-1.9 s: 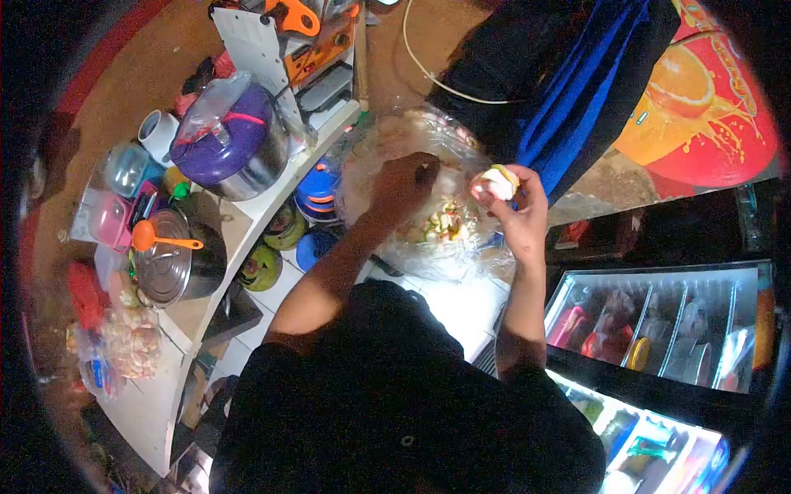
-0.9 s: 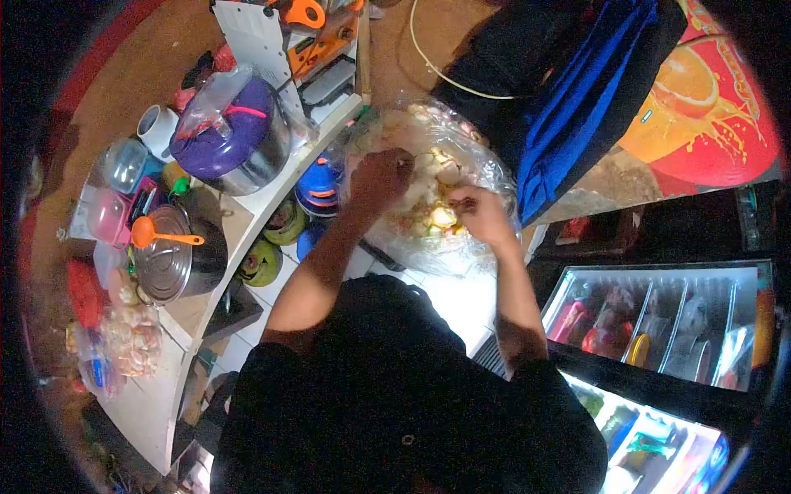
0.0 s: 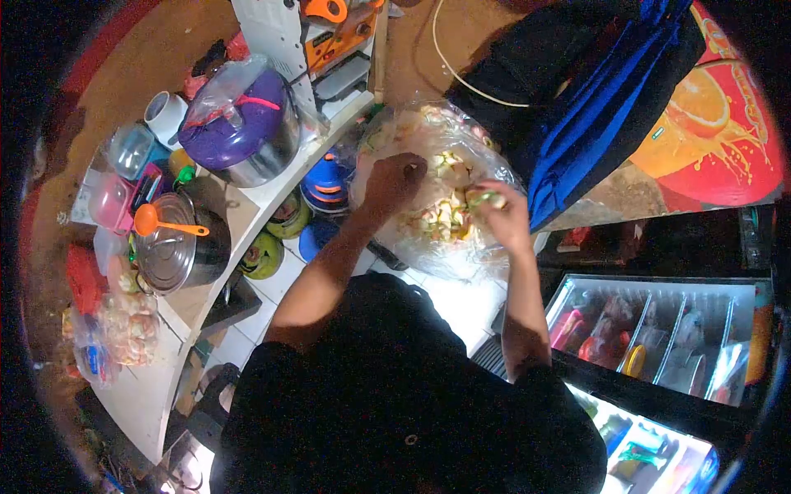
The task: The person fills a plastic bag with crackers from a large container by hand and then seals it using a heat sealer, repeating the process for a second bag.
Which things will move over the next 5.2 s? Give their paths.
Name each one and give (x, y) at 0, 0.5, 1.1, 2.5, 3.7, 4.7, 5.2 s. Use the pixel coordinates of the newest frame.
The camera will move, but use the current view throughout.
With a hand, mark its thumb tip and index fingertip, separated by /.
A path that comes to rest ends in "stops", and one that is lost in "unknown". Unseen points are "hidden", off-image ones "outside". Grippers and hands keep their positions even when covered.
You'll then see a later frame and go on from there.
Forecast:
small clear plastic bag: (433, 188) (451, 186) (433, 177) (407, 162) (402, 150) (453, 177) (461, 191)
left hand: (424, 166)/(422, 164) (445, 174)/(442, 171) (435, 162)/(430, 152) (425, 201)/(413, 153) (424, 187)/(404, 147) (453, 207)/(442, 159) (455, 227)/(459, 180)
right hand: (477, 207)/(475, 190) (470, 180)/(473, 168) (449, 195)/(448, 193) (436, 214)/(441, 197) (439, 233)/(436, 219) (491, 172)/(495, 164) (487, 173)/(495, 172)

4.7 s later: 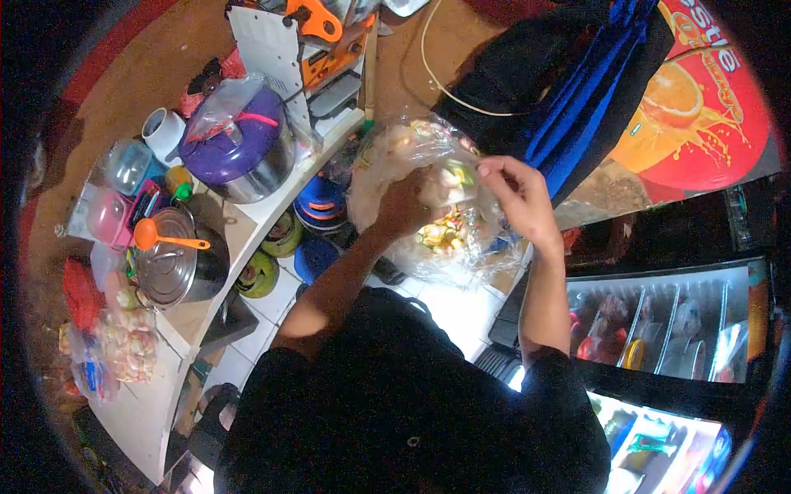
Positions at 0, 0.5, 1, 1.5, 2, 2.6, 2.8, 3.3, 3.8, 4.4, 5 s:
small clear plastic bag: (445, 184) (453, 196) (449, 198) (448, 196) (439, 197) (424, 174) (414, 171) (419, 180) (454, 184) (441, 183) (353, 200)
handful of crackers: hidden hidden hidden hidden hidden hidden hidden (448, 212) (486, 167) hidden hidden
left hand: (446, 213)/(434, 169) (449, 231)/(450, 188) (455, 236)/(460, 189) (446, 227)/(443, 197) (452, 228)/(444, 165) (435, 213)/(420, 162) (428, 213)/(415, 158) (422, 211)/(409, 157) (443, 210)/(438, 169) (441, 221)/(415, 166) (361, 265)/(341, 200)
right hand: (481, 176)/(483, 169) (477, 176)/(484, 176) (468, 185)/(475, 184) (475, 210)/(475, 201) (456, 189)/(460, 189) (479, 160)/(478, 148) (440, 223)/(441, 207) (452, 229)/(453, 221) (487, 180)/(498, 170) (482, 193)/(483, 178) (354, 222)/(344, 216)

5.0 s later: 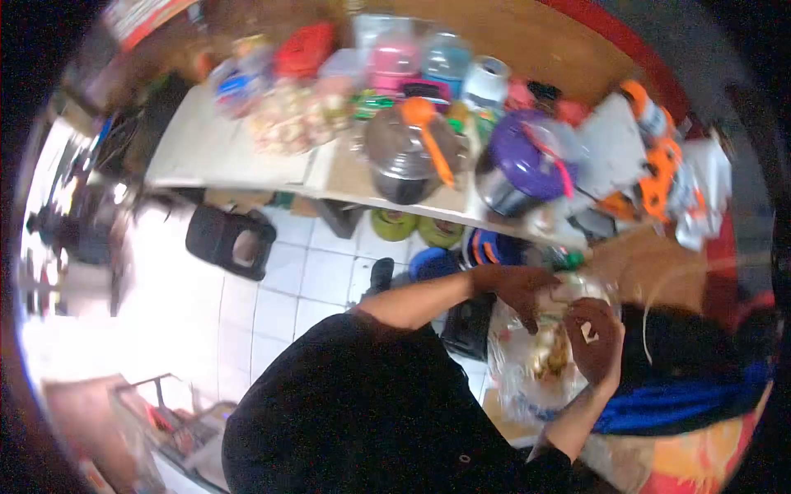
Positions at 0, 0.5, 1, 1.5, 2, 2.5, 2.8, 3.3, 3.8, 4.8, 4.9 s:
small clear plastic bag: (559, 300) (339, 193) (231, 120) (258, 130) (272, 129) stops
small clear plastic bag: hidden hidden hidden hidden hidden hidden (567, 138) (625, 180) (527, 220) (601, 469) (590, 468)
left hand: (526, 336)/(557, 292) (327, 222)/(334, 183) (203, 161)/(205, 157) (244, 146)/(248, 139) (221, 128)/(225, 124) (452, 119)/(452, 102) (555, 159)/(564, 133) (530, 146)/(549, 108) (526, 216)/(521, 214) (572, 342)/(570, 330) (579, 355)/(581, 339)
right hand: (571, 320)/(575, 312) (312, 180)/(314, 174) (223, 110)/(228, 109) (245, 113)/(249, 111) (507, 122)/(517, 124) (553, 147)/(556, 147) (560, 147)/(565, 150) (661, 225)/(661, 230) (514, 229)/(518, 244) outside (582, 487)/(573, 493)

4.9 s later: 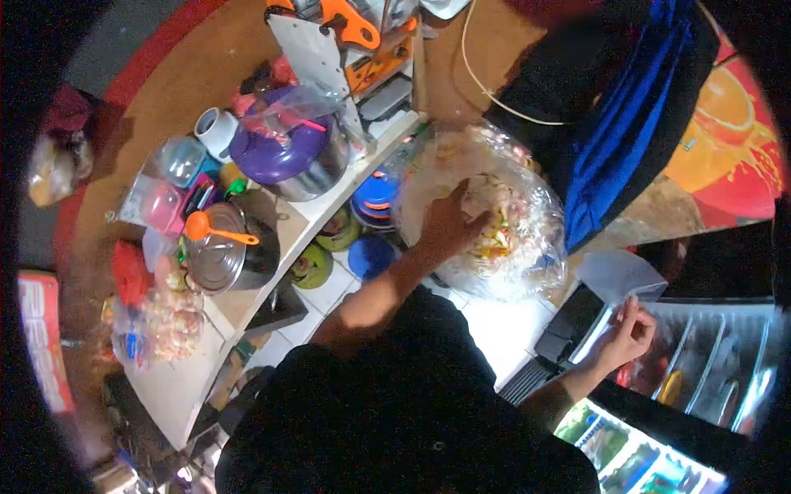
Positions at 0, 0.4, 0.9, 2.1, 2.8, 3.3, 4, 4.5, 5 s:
small clear plastic bag: (620, 277) (560, 253) (470, 246) (390, 256) (381, 272) (390, 256) (468, 192) (491, 212) (495, 217)
handful of crackers: hidden hidden hidden hidden hidden hidden (471, 239) (540, 202) (523, 203)
left hand: (480, 212)/(469, 196) (385, 313)/(378, 312) (382, 293)/(379, 294) (360, 248)/(359, 243) (341, 259)/(341, 254) (368, 238)/(368, 233) (440, 176)/(438, 168) (481, 194)/(475, 187) (488, 201)/(486, 199)
right hand: (632, 301)/(632, 316) (564, 269)/(573, 277) (476, 257)/(485, 256) (435, 205)/(441, 198) (433, 227)/(432, 215) (439, 233)/(434, 212) (467, 245)/(473, 230) (521, 221)/(538, 222) (508, 216)/(515, 210)

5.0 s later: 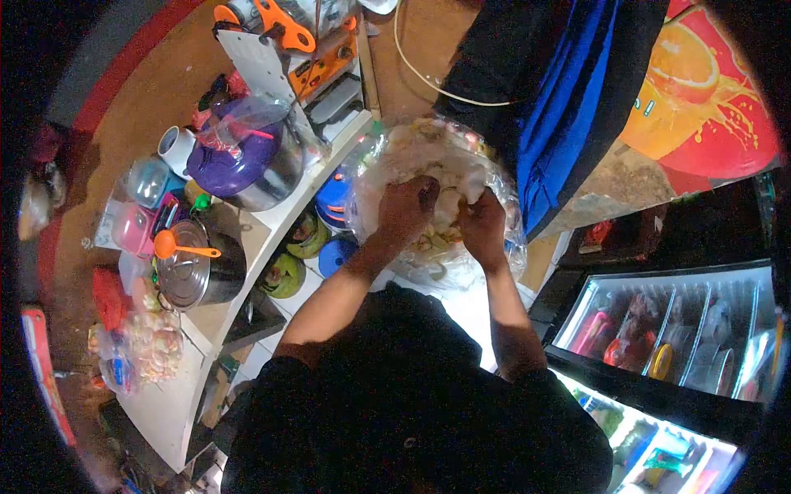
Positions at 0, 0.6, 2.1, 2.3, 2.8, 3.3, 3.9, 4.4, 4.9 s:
small clear plastic bag: (445, 205) (439, 206) (404, 193) (403, 194) (400, 192) (406, 193) (441, 200) (428, 200) (426, 204)
left hand: (435, 189)/(434, 188) (429, 191)/(427, 191) (385, 176)/(385, 177) (383, 178)/(382, 182) (379, 177)/(379, 178) (384, 173)/(386, 171) (431, 180)/(428, 180) (420, 184)/(416, 183) (421, 180)/(419, 179)
right hand: (458, 202)/(465, 195) (449, 209)/(451, 192) (416, 229)/(413, 222) (398, 231)/(392, 219) (410, 242)/(402, 229) (430, 244)/(421, 220) (443, 206)/(457, 186) (435, 195)/(444, 178) (434, 226)/(430, 209)

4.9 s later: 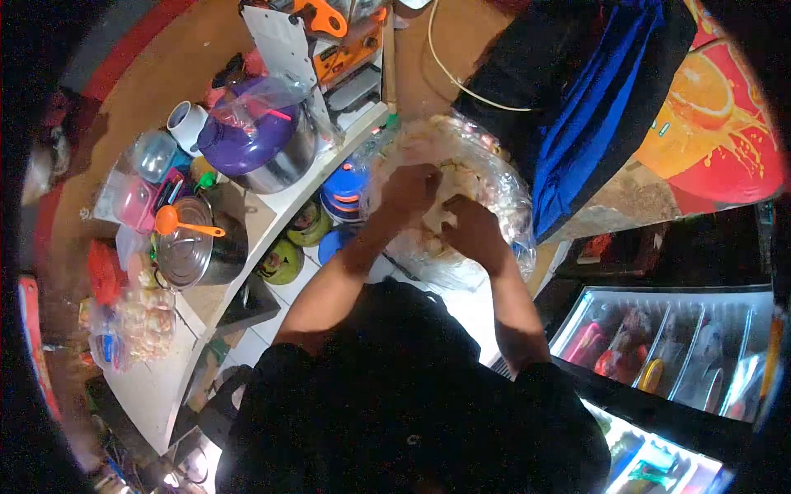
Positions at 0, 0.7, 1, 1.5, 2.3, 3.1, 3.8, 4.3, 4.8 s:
small clear plastic bag: (441, 200) (423, 165) (403, 148) (419, 163) (455, 183) (466, 192) (467, 187) (453, 183) (449, 187)
handful of crackers: hidden hidden hidden (431, 234) (523, 183) (518, 191) (493, 181) hidden hidden
left hand: (439, 176)/(437, 175) (429, 212)/(414, 175) (421, 177)/(409, 158) (435, 203)/(410, 148) (426, 210)/(430, 164) (445, 214)/(449, 171) (450, 214)/(448, 171) (445, 210)/(432, 171) (445, 214)/(435, 175)
right hand: (448, 223)/(445, 205) (477, 180)/(494, 176) (431, 245)/(423, 227) (423, 239)/(408, 223) (526, 190)/(537, 172) (502, 190)/(505, 180) (505, 173)/(500, 159) (507, 190)/(508, 171) (483, 204)/(482, 179)

